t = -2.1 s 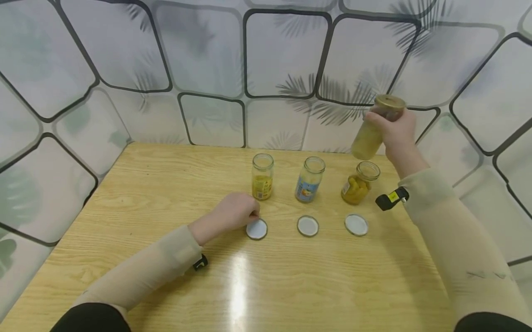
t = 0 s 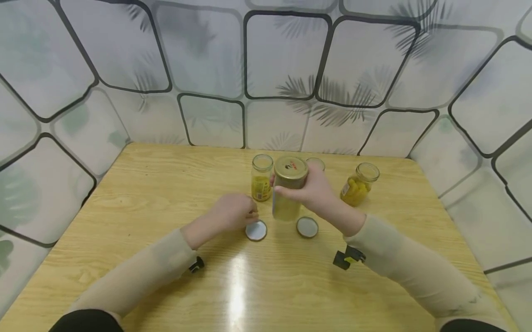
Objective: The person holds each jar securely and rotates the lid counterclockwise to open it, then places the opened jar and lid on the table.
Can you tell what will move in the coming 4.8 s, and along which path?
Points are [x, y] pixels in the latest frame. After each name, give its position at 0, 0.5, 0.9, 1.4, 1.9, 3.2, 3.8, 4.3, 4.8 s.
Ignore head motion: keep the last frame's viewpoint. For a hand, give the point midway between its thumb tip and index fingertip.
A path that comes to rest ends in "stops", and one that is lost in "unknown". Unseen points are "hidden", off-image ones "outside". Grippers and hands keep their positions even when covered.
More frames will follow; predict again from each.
tall glass jar with pale liquid: [288, 195] [283, 200] [280, 206] [280, 206] [282, 202] [283, 199] [283, 199] stops
gold jar lid with white underside: [291, 168] [286, 174] [283, 181] [283, 182] [285, 177] [287, 171] [278, 157] [262, 162] [244, 171]
left hand: [255, 220] [261, 173] [289, 181] [287, 187] [285, 186] [282, 174] [276, 153] [259, 147] [244, 157]

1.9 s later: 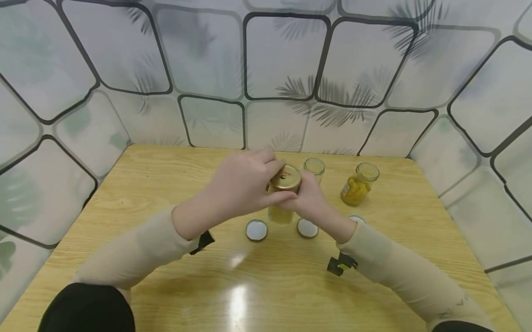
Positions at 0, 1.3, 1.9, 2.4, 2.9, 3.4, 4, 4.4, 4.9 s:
gold jar lid with white underside: [285, 177] [287, 171] [278, 157] [262, 163] [244, 171] [216, 188] [205, 215] [206, 227] [210, 228]
left hand: [286, 185] [282, 174] [276, 153] [259, 147] [244, 158] [217, 179] [203, 208] [209, 218] [210, 220]

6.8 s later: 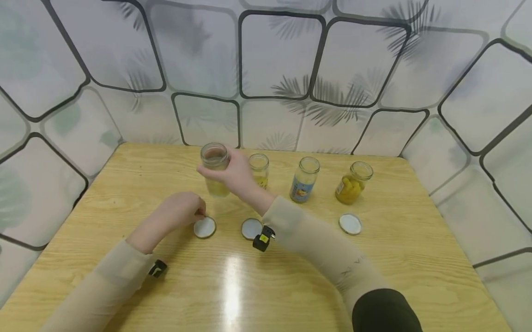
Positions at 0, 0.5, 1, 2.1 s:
tall glass jar with pale liquid: [216, 172] [217, 185] [215, 187] [211, 178]
right hand: [203, 162] [205, 173] [204, 181] [207, 175]

